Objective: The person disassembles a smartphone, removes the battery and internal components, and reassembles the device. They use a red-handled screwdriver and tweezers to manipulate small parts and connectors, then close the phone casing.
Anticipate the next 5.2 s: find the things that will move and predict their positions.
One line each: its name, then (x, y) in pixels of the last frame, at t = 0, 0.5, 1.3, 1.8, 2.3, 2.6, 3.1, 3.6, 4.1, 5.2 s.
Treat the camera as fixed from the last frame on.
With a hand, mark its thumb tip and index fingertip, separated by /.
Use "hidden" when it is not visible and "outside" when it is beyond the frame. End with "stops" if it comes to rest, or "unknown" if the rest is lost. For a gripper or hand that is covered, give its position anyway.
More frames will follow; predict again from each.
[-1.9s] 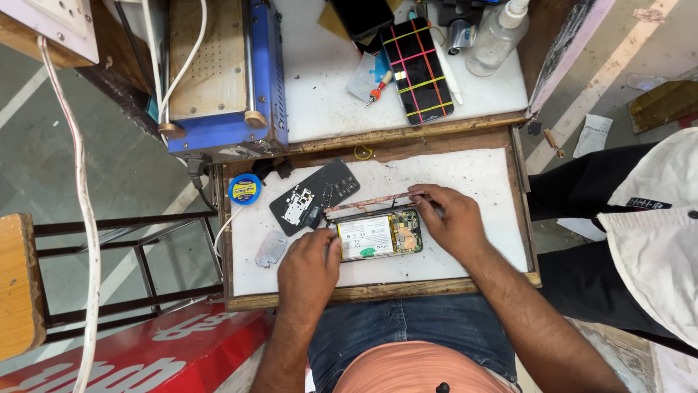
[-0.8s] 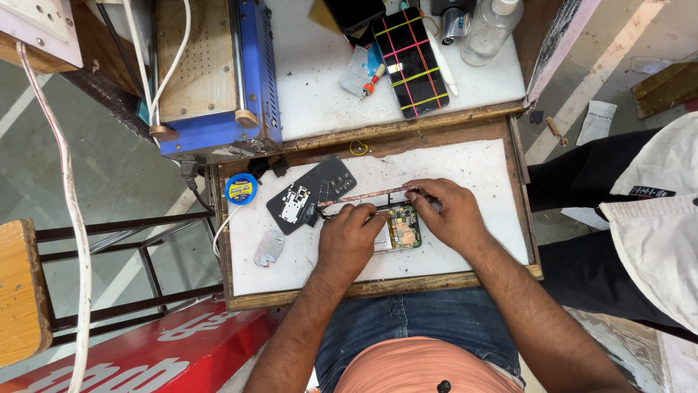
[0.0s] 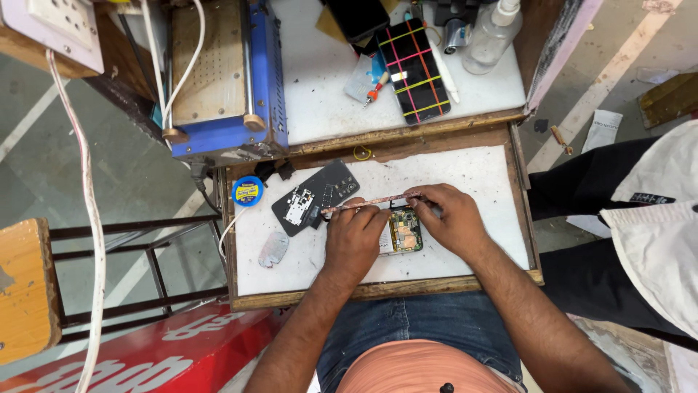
opened smartphone body with battery: (389, 234) (398, 226) (397, 222) (384, 229) (340, 252) (348, 260) (344, 237) stops
hollow phone mid-frame: (371, 203) (373, 200) (370, 201) (364, 205) (357, 208) (364, 206) (365, 198) stops
black and silver motherboard cover: (302, 207) (302, 207) (302, 207) (302, 207) (302, 207) (302, 207) (302, 207) (297, 212) (290, 206) (401, 211)
left hand: (376, 222)/(385, 210) (385, 223)/(394, 214) (387, 230)/(392, 217) (380, 232)/(386, 218) (387, 251)/(381, 230) (383, 253)/(386, 230) (304, 224)/(284, 202) (294, 217)/(280, 196) (291, 211)/(278, 197) (319, 212)/(308, 200)
right hand: (412, 205)/(409, 193) (416, 200)/(414, 190) (413, 201)/(410, 191) (409, 203)/(404, 193) (398, 209)/(397, 192) (410, 213)/(409, 183) (416, 204)/(411, 183) (409, 206)/(405, 198) (408, 206)/(404, 196) (419, 213)/(419, 208)

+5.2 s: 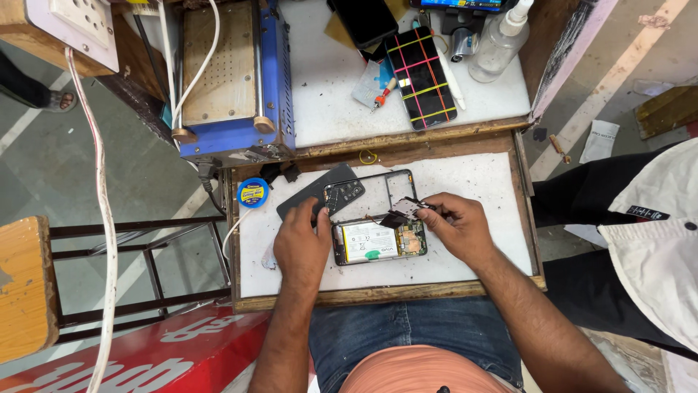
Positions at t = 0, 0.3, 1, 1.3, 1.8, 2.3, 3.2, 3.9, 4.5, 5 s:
black and silver motherboard cover: (402, 212) (403, 211) (396, 238) (400, 240) (407, 242) (407, 246) (386, 245) (380, 230) (411, 233) (407, 234)
left hand: (324, 211)/(313, 199) (326, 206)/(318, 191) (382, 230)/(406, 230) (385, 240)/(407, 229) (392, 252)/(411, 227) (394, 240)/(409, 240) (366, 244)/(384, 228) (386, 253)/(373, 222) (417, 259)/(405, 228) (413, 265)/(406, 240)
right hand: (421, 214)/(421, 209) (422, 214)/(422, 204) (415, 234)/(407, 222) (419, 233)/(415, 220) (422, 225)/(420, 217) (421, 242)/(418, 237) (426, 217)/(425, 220) (425, 202)/(421, 195) (432, 201)/(427, 195) (449, 221)/(445, 213)

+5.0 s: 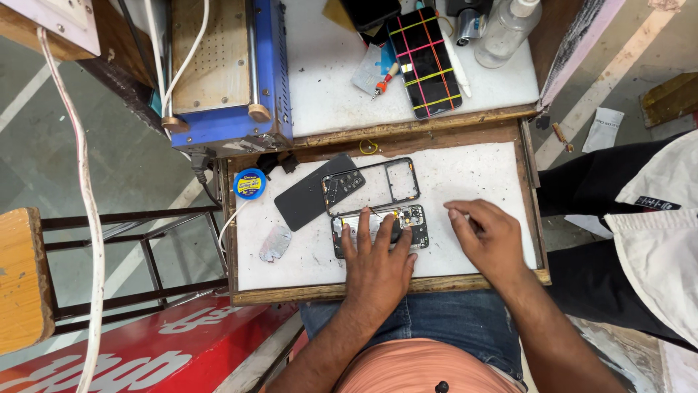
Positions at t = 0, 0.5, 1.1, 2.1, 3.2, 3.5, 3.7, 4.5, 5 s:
opened smartphone body with battery: (378, 230) (378, 230) (378, 230) (378, 230) (379, 248) (384, 246) (386, 246) (386, 249) (379, 245)
hollow phone mid-frame: (371, 187) (371, 187) (369, 188) (376, 199) (380, 236) stops
left hand: (415, 258)/(408, 233) (411, 259)/(407, 234) (325, 212)/(309, 193) (327, 222)/(318, 197) (351, 270)/(340, 220) (351, 273)/(343, 220) stops
right hand: (453, 214)/(449, 205) (421, 248)/(417, 229) (415, 249)/(416, 232) (422, 212)/(422, 178) (416, 274)/(402, 222) (416, 262)/(405, 220) (416, 265)/(404, 221) (419, 252)/(416, 210) outside/(694, 213)

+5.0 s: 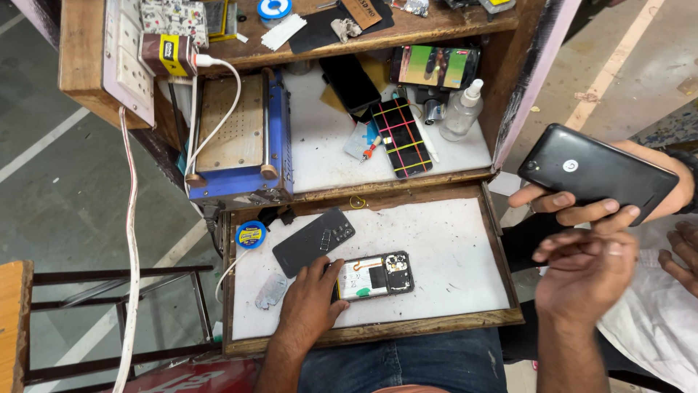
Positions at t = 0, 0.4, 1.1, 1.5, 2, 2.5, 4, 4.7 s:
black smartphone with cracked screen: (598, 175) (579, 186) (522, 204) (606, 144) hidden hidden hidden hidden
left hand: (347, 309)/(339, 258) (350, 308)/(341, 258) (353, 307)/(347, 256) (355, 305)/(346, 256) (354, 308)/(344, 257) (350, 294)/(341, 261) (360, 307)/(346, 261) (354, 289)/(344, 266)
right hand: (614, 240)/(595, 242) (593, 215)/(626, 212) (544, 204)/(564, 222) (573, 195)/(582, 200) (408, 304)/(397, 257) (415, 285)/(403, 254) (406, 296)/(397, 265) (404, 283)/(397, 253)

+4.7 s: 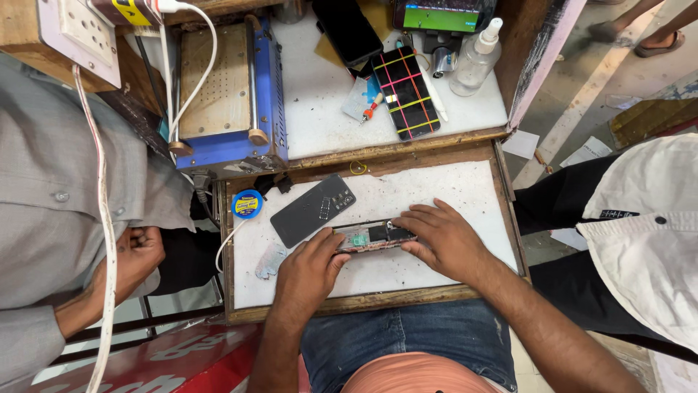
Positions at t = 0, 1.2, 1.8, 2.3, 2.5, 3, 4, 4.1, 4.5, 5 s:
opened smartphone body with battery: (371, 237) (383, 233) (370, 236) (389, 240) (395, 241) (401, 243) (404, 223) (404, 222) (405, 229) (392, 230)
hollow phone mid-frame: (371, 240) (383, 235) (370, 239) (391, 244) (396, 245) (401, 245) (404, 226) (404, 224) (405, 230) (392, 232)
left hand: (349, 258)/(339, 234) (360, 245)/(367, 231) (349, 247)/(348, 225) (389, 263)/(387, 243) (380, 256)/(380, 233) (395, 254)/(390, 238) (387, 241)/(389, 224) (384, 238)/(386, 219) (391, 237)/(399, 222) (362, 243)/(365, 229)
right hand: (403, 250)/(396, 219) (404, 238)/(396, 222) (398, 243)/(390, 228) (402, 247)/(392, 233) (412, 247)/(405, 227) (414, 251)/(407, 236) (425, 219)/(414, 211) (428, 212)/(418, 208) (413, 232)/(411, 222) (413, 236)/(405, 217)

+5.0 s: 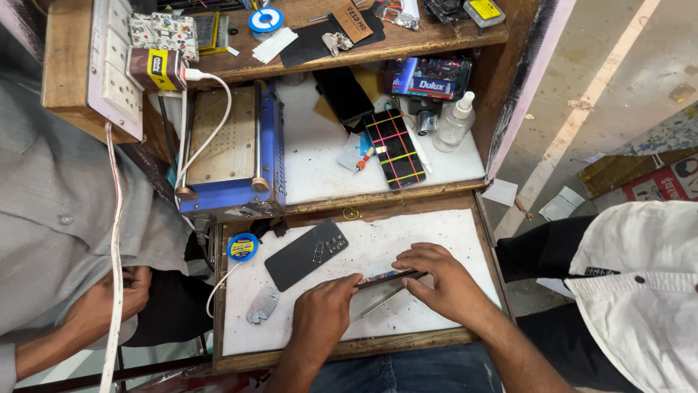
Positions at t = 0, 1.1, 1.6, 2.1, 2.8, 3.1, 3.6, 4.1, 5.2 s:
opened smartphone body with battery: (384, 278) (388, 271) (398, 271) (398, 266) (382, 270) (387, 268) (372, 268) (370, 268) (379, 268)
hollow phone mid-frame: (384, 281) (388, 274) (398, 274) (398, 267) (382, 272) (387, 268) (372, 269) (370, 269) (386, 268)
yellow-backed phone display: (382, 301) (379, 298) (380, 296) (371, 292) (345, 304) (345, 304) (345, 295) (352, 294) (375, 272)
left hand: (355, 292)/(359, 277) (360, 277)/(372, 264) (371, 274)/(381, 260) (374, 267)/(380, 256) (358, 270)/(364, 260) (301, 314)/(286, 322) (338, 318)/(317, 274) (348, 324)/(325, 273) (398, 295)/(369, 265)
right hand: (404, 285)/(396, 266) (404, 277)/(391, 258) (401, 285)/(407, 261) (414, 277)/(413, 260) (407, 279)/(401, 266) (407, 279)/(407, 265) (393, 283)/(387, 262) stops

